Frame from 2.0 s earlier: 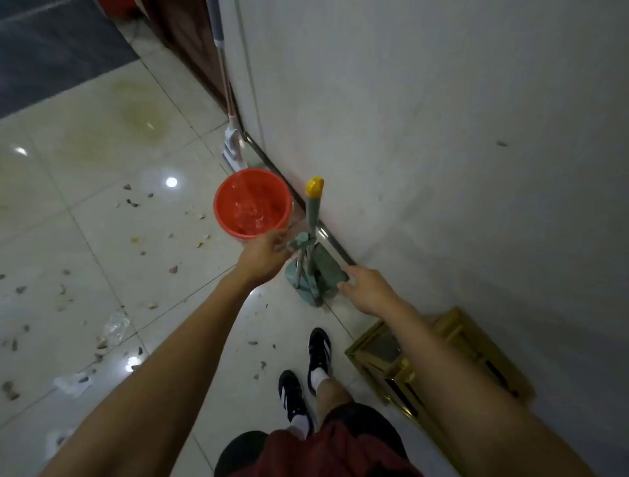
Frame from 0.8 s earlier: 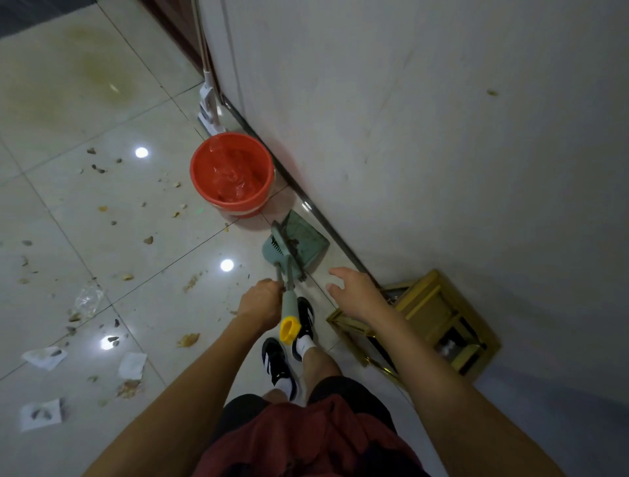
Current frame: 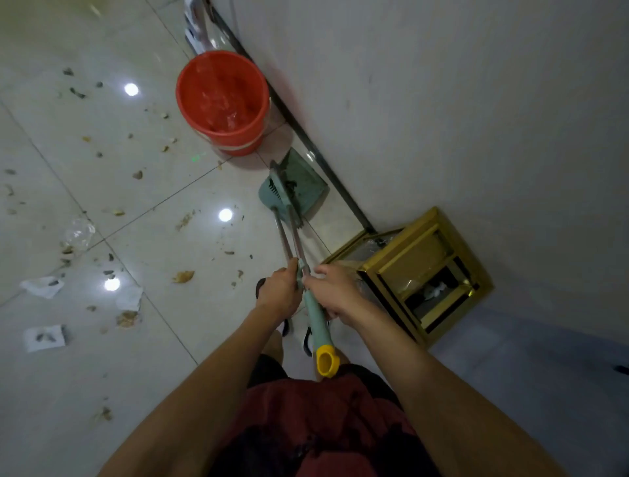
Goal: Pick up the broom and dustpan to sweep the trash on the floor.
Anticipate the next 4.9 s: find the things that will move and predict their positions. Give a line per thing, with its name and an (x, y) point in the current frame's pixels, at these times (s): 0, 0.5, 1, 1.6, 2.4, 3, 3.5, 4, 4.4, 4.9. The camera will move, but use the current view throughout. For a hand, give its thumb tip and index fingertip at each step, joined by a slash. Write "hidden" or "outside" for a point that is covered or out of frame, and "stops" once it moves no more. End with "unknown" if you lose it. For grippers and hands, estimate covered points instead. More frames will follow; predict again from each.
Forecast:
green broom with yellow-tipped handle: (300, 254) (307, 253) (307, 263) (324, 252) (315, 255) (278, 235) (215, 213) (182, 254) (191, 296) (261, 309)
green long-handled dustpan: (294, 189) (300, 193) (271, 200) (261, 212) (243, 279) (185, 285) (104, 269) (69, 286) (91, 336) (133, 371)
left hand: (302, 286)/(295, 257) (306, 293)/(304, 261) (307, 297)/(303, 276) (279, 275)/(275, 261) (240, 322)/(236, 309) (184, 334)/(181, 320) (107, 324)/(108, 311) (73, 333)/(81, 318) (94, 375)/(99, 354) (118, 403)/(125, 381)
right hand: (305, 278)/(311, 270) (317, 303)/(311, 300) (319, 303)/(315, 294) (346, 290)/(341, 272) (336, 289)/(331, 276) (298, 265)/(294, 257) (232, 235)/(236, 230) (202, 287)/(207, 276) (227, 316)/(216, 318) (282, 337)/(275, 333)

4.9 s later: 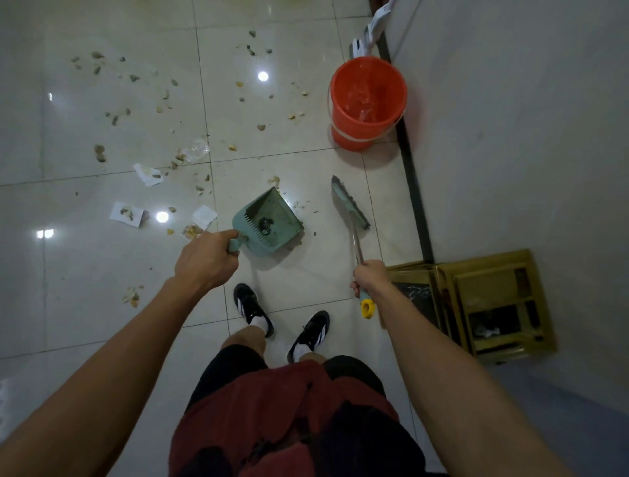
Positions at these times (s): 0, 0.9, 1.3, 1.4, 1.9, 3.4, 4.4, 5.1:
green broom with yellow-tipped handle: (357, 246) (226, 208) (203, 207) (214, 213) (310, 274) (110, 214) (51, 286) (25, 377)
green long-handled dustpan: (267, 223) (152, 195) (138, 202) (146, 208) (218, 255) (23, 250) (24, 363) (29, 451)
small white tissue with food scraps: (204, 216) (204, 216) (204, 216) (204, 216) (204, 216) (83, 222) hidden hidden
brown food scraps and shells: (190, 172) (190, 172) (187, 172) (196, 179) (196, 179) (170, 178) (190, 194) (190, 194)
left hand: (233, 247)/(241, 237) (118, 219)/(132, 212) (106, 227)/(118, 221) (113, 233)/(125, 227) (185, 276)/(195, 268) (4, 284)/(13, 277) (32, 413)/(34, 408) outside/(44, 475)
right hand: (363, 277)/(355, 274) (220, 239)/(218, 236) (212, 237)/(209, 232) (222, 244)/(218, 239) (307, 308)/(303, 305) (125, 236)/(120, 236) (89, 283)/(86, 286) (54, 357)/(61, 356)

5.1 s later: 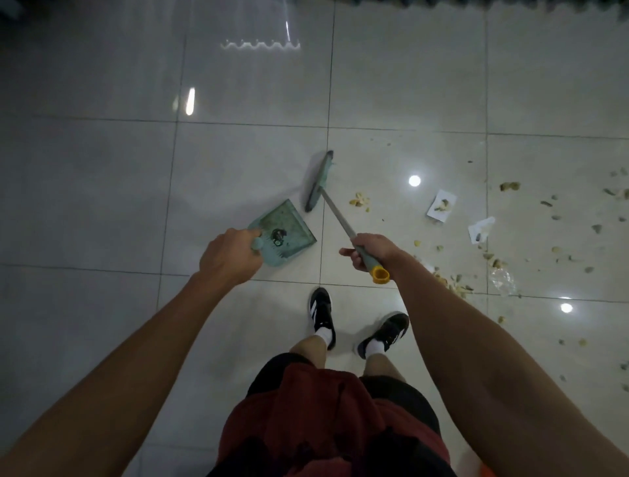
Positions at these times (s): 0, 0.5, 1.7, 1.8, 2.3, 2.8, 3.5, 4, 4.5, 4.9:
green broom with yellow-tipped handle: (340, 218) (382, 233) (550, 318) (550, 315) (514, 234) (419, 119) (464, 167) (521, 246) (511, 211) (449, 136)
green long-handled dustpan: (282, 234) (330, 237) (509, 281) (512, 279) (464, 212) (373, 111) (412, 114) (476, 177) (481, 175) (408, 93)
flat square white tissue: (441, 206) (441, 206) (571, 246) (576, 250) (466, 212) (466, 212) (466, 212) (551, 220) (478, 234) (478, 234)
brown food scraps and shells: (457, 283) (457, 283) (472, 279) (474, 278) (477, 262) stops
left hand: (252, 250)/(260, 244) (295, 255)/(299, 254) (475, 274)/(480, 274) (478, 270)/(483, 269) (428, 210)/(431, 211) (338, 108)/(343, 109) (374, 109)/(379, 110) (438, 163)/(443, 165) (437, 155)/(444, 160) (370, 90)/(379, 92)
right hand: (352, 243)/(351, 245) (405, 271)/(401, 266) (577, 376)/(571, 365) (577, 374)/(569, 363) (533, 288)/(526, 275) (432, 158)/(432, 157) (472, 205)/(471, 204) (521, 290)/(518, 286) (508, 264)/(503, 256) (454, 181)/(452, 180)

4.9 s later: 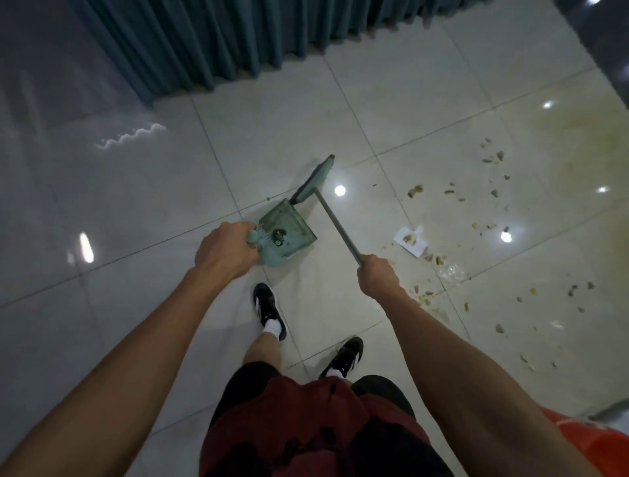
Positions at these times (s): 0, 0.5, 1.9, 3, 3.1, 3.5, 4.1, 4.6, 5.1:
green broom with yellow-tipped handle: (339, 227) (245, 191) (445, 284) (383, 146) (386, 142) (423, 167) (484, 221) (501, 193) (485, 109)
green long-handled dustpan: (283, 233) (174, 201) (379, 248) (344, 116) (348, 114) (386, 127) (468, 162) (487, 136) (464, 46)
brown food scraps and shells: (425, 280) (425, 280) (425, 280) (425, 280) (425, 280) (425, 280) (424, 266) stops
left hand: (248, 248)/(257, 245) (140, 216)/(155, 213) (347, 245)/(356, 244) (314, 118)/(319, 122) (319, 113)/(323, 117) (358, 118)/(360, 123) (448, 148)/(450, 153) (467, 121)/(471, 128) (444, 39)/(447, 45)
right hand: (363, 267)/(361, 262) (267, 220)/(272, 218) (454, 330)/(451, 324) (390, 182)/(392, 182) (393, 179)/(395, 179) (431, 202)/(428, 201) (481, 257)/(479, 255) (497, 235)/(493, 233) (479, 139)/(479, 143)

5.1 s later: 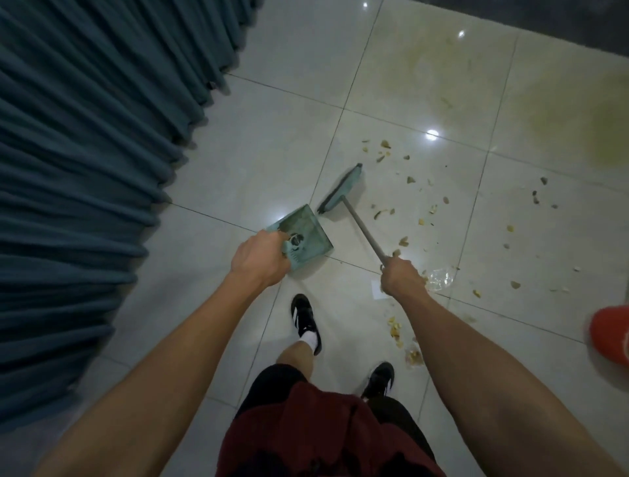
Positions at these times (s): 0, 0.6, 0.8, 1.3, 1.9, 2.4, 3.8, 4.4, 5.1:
green broom with yellow-tipped handle: (365, 231) (400, 260) (420, 294) (410, 324) (325, 307) (400, 352) (372, 185) (392, 110) (388, 90)
green long-handled dustpan: (301, 238) (321, 222) (344, 245) (339, 304) (252, 312) (317, 335) (310, 162) (344, 90) (339, 46)
left hand: (278, 256)/(285, 249) (292, 226)/(301, 226) (315, 247)/(322, 245) (304, 297)/(310, 297) (230, 306)/(232, 305) (294, 331)/(301, 326) (283, 157)/(290, 158) (310, 82)/(314, 82) (312, 36)/(318, 42)
right hand: (388, 272)/(389, 266) (416, 304)/(417, 300) (432, 341)/(432, 334) (414, 390)/(416, 381) (345, 357)/(347, 348) (411, 401)/(409, 393) (391, 228)/(388, 226) (411, 147)/(411, 148) (400, 122)/(401, 124)

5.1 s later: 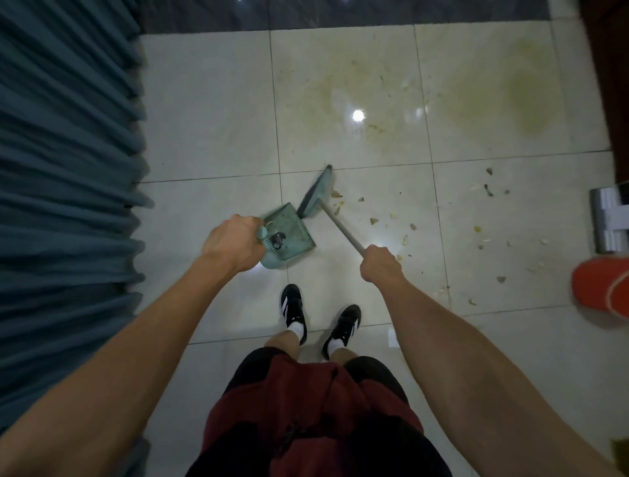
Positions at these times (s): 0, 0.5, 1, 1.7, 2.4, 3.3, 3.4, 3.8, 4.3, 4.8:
green broom with yellow-tipped handle: (343, 228) (412, 268) (484, 343) (527, 386) (485, 218) (501, 279) (507, 302) (519, 376) (543, 372) (564, 255)
green long-handled dustpan: (283, 237) (349, 246) (448, 308) (512, 348) (457, 179) (495, 211) (504, 232) (528, 313) (552, 318) (562, 186)
brown food scraps and shells: (427, 323) (427, 323) (423, 319) (449, 331) (464, 322) (464, 322) (464, 322) (449, 338) (441, 327) (441, 327)
left hand: (251, 243)/(258, 240) (322, 240)/(330, 239) (427, 291)/(435, 291) (497, 319)/(499, 321) (438, 155)/(434, 158) (476, 188)/(476, 191) (487, 210)/(486, 211) (516, 283)/(517, 286) (547, 286)/(546, 289) (547, 155)/(554, 159)
right hand: (371, 265)/(370, 259) (431, 312)/(428, 306) (491, 395)/(489, 385) (514, 432)/(515, 425) (478, 264)/(477, 264) (490, 318)/(487, 313) (494, 341)/(489, 335) (502, 415)/(496, 408) (520, 412)/(515, 405) (546, 297)/(541, 296)

